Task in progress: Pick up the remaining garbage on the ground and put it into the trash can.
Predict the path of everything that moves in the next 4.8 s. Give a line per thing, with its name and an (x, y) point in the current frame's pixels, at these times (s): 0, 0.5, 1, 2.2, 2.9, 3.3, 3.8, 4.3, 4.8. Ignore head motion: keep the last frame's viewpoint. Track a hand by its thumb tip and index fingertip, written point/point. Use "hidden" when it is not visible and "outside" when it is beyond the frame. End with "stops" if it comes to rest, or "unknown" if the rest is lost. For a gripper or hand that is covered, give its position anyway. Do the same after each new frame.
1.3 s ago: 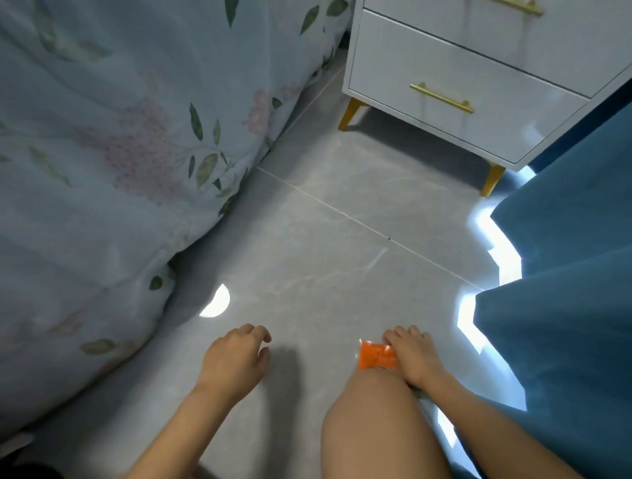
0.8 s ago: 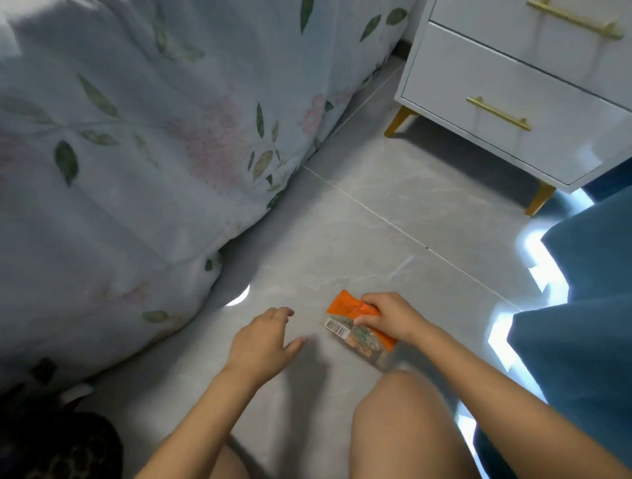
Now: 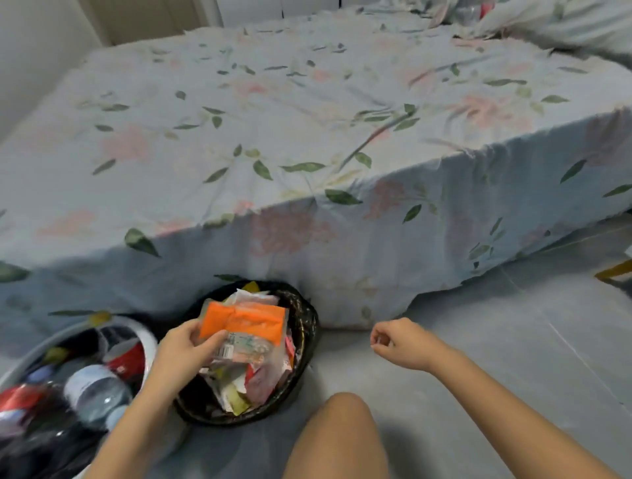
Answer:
orange snack wrapper: (243, 333) (225, 365) hidden hidden hidden hidden (201, 340) hidden hidden
bunch of yellow and clear plastic bags with tissue: hidden hidden outside outside outside outside (339, 257) (185, 352) (218, 353)
left hand: (226, 333)/(221, 333) (214, 366)/(185, 349) (444, 295)/(438, 274) outside outside outside (337, 273)/(327, 274) (223, 335)/(219, 330) (247, 356)/(232, 351)
right hand: (373, 346)/(373, 347) (385, 377)/(382, 378) (522, 328)/(518, 333) outside outside outside (348, 263)/(348, 253) (226, 327)/(239, 318) (249, 348)/(267, 343)

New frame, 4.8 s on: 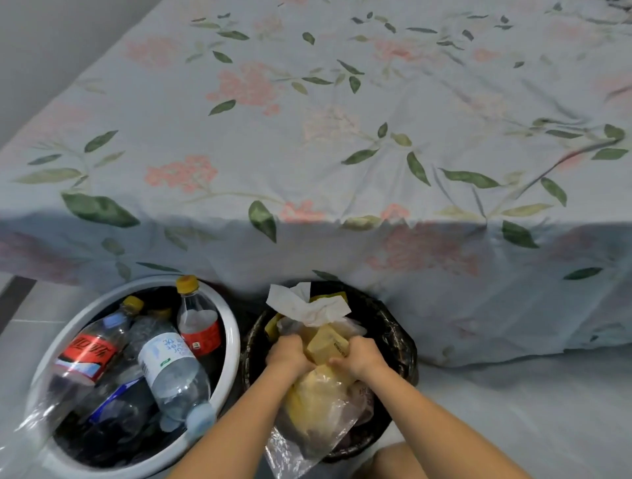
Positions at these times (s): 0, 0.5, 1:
bunch of yellow and clear plastic bags with tissue: (316, 373) (327, 375) (333, 374)
left hand: (320, 364)/(301, 349) (321, 368)/(304, 354) (306, 350)/(299, 353)
right hand: (326, 359)/(343, 356) (340, 351)/(348, 337) (329, 421)/(315, 406)

